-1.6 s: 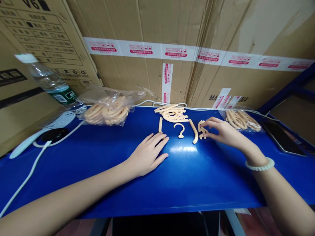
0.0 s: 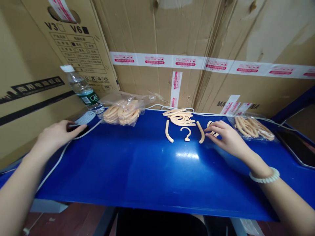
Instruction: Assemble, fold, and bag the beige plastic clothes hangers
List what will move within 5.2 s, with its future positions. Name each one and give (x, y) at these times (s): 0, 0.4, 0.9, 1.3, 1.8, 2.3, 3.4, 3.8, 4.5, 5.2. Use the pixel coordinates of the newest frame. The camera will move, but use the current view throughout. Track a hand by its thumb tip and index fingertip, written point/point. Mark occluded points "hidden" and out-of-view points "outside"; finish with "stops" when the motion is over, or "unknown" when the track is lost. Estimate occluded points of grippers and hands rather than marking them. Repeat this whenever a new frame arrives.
black round puck device: (78, 130) (71, 126) (56, 127) (63, 127) (72, 130) (74, 133) stops
beige folding hanger: (182, 121) (182, 121) (182, 121) (182, 121) (182, 121) (183, 121) (185, 117) (185, 129) (192, 145) (183, 148)
left hand: (88, 125)/(75, 127) (79, 129)/(70, 119) (72, 127)/(64, 119) (76, 127)/(69, 120) (83, 124)/(77, 119) (174, 127)/(176, 121) (179, 120)/(179, 117) (180, 135)/(181, 131) (172, 140)/(173, 142) (173, 137)/(168, 134)
right hand: (206, 133)/(204, 132) (208, 133)/(205, 131) (207, 134)/(204, 133) (207, 134)/(204, 133) (206, 134)/(204, 133) (196, 121)/(193, 119) (192, 118)/(192, 113) (195, 128)/(192, 125) (198, 137)/(195, 140) (194, 147)/(196, 147)

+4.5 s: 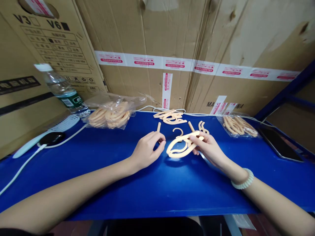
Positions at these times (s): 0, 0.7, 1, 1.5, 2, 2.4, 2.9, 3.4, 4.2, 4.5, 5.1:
beige folding hanger: (184, 145) (175, 149) (175, 149) (175, 155) (166, 167) (162, 172) (162, 176) (162, 176) (162, 175) (163, 169) (160, 165)
small beige hanger clip: hidden hidden hidden hidden hidden hidden hidden hidden hidden (193, 153) (207, 120)
left hand: (164, 142)/(165, 143) (164, 138)/(160, 136) (163, 138)/(164, 139) (173, 154)/(170, 155) (179, 156)/(174, 155) (177, 158)/(178, 164) (177, 158)/(173, 168) (177, 158)/(170, 168) (177, 157)/(173, 168) (179, 153)/(173, 164) (177, 151)/(178, 155)
right hand: (189, 137)/(186, 140) (185, 147)/(188, 147) (188, 142)/(189, 143) (188, 146)/(187, 143) (183, 153)/(182, 151) (181, 156)/(179, 156) (183, 157)/(180, 163) (184, 157)/(180, 163) (184, 156)/(179, 163) (185, 153)/(179, 155) (203, 126)/(201, 118)

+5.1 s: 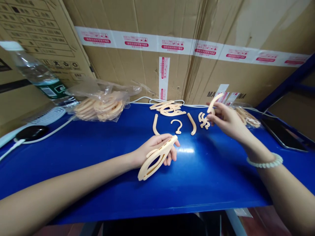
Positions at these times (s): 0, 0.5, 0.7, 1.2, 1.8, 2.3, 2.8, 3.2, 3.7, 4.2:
beige folding hanger: (157, 158) (165, 157) (166, 158) (167, 149) (168, 145) (166, 142) stops
beige curved hanger arm: hidden hidden hidden hidden hidden hidden hidden hidden (203, 117) (188, 121)
small beige hanger clip: (213, 104) (202, 119) (200, 117) stops
left hand: (177, 142)/(178, 147) (173, 139)/(176, 139) (173, 137)/(177, 138) (168, 126)/(175, 129) (174, 141)/(176, 141) (171, 137)/(173, 134) (173, 135)/(174, 137) (171, 132)/(170, 138) stops
right hand: (205, 116)/(204, 107) (206, 120)/(206, 119) (206, 117)/(206, 115) (174, 172)/(172, 171) (176, 161)/(177, 159) (177, 153)/(179, 154) (178, 151)/(183, 154) (179, 152)/(183, 157) (200, 122)/(195, 123) (191, 130)/(187, 132)

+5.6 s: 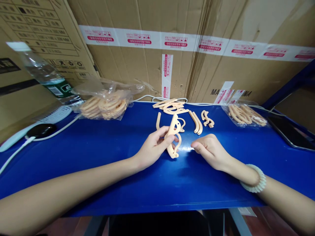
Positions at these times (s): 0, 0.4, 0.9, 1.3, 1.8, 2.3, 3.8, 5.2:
beige folding hanger: (171, 138) (170, 136) (168, 135) (173, 134) (176, 137) (176, 143) (162, 141) (156, 132)
small beige hanger clip: hidden hidden hidden hidden hidden (201, 160) (207, 118) (207, 116)
left hand: (177, 134)/(178, 135) (173, 133)/(176, 128) (171, 132)/(174, 126) (173, 134)/(176, 128) (172, 138)/(179, 132) (172, 142)/(168, 146) (165, 126)/(165, 124) (179, 149)/(177, 149)
right hand: (191, 141)/(205, 153) (187, 148)/(191, 150) (184, 150)/(179, 145) (191, 138)/(181, 128) (187, 136)/(184, 140) (183, 144)/(182, 153) (218, 122)/(202, 120) (182, 155)/(181, 148)

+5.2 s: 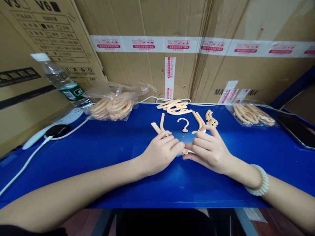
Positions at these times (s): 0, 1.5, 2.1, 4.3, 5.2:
beige folding hanger: (160, 132) (162, 125) stops
beige hanger hook: (187, 150) (189, 126) (187, 124) stops
left hand: (182, 149)/(180, 149) (168, 135)/(167, 130) (171, 135)/(171, 131) (162, 115)/(163, 114) (168, 108)/(168, 103)
right hand: (185, 155)/(184, 148) (186, 132)/(182, 130) (212, 129)/(207, 125) unknown

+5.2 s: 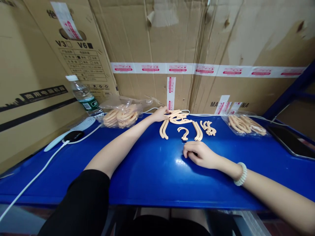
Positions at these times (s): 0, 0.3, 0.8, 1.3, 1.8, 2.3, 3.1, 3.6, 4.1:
beige folding hanger: (176, 114) (179, 113) (186, 145) (181, 142) (180, 147) (171, 164) (169, 164) (169, 162) (169, 160)
left hand: (168, 118)/(168, 114) (172, 119)/(170, 114) (182, 151)/(180, 137) (169, 132)/(168, 133) (181, 146)/(176, 147) (186, 152)/(185, 154) (183, 152)/(176, 160) (183, 151)/(176, 158) (183, 149)/(175, 157)
right hand: (190, 153)/(186, 160) (192, 147)/(189, 147) (189, 142)/(190, 144) (192, 139)/(194, 139) (194, 137)/(196, 134) (188, 148)/(190, 147) (190, 148)/(186, 154) (191, 148)/(185, 153) (193, 150)/(186, 153)

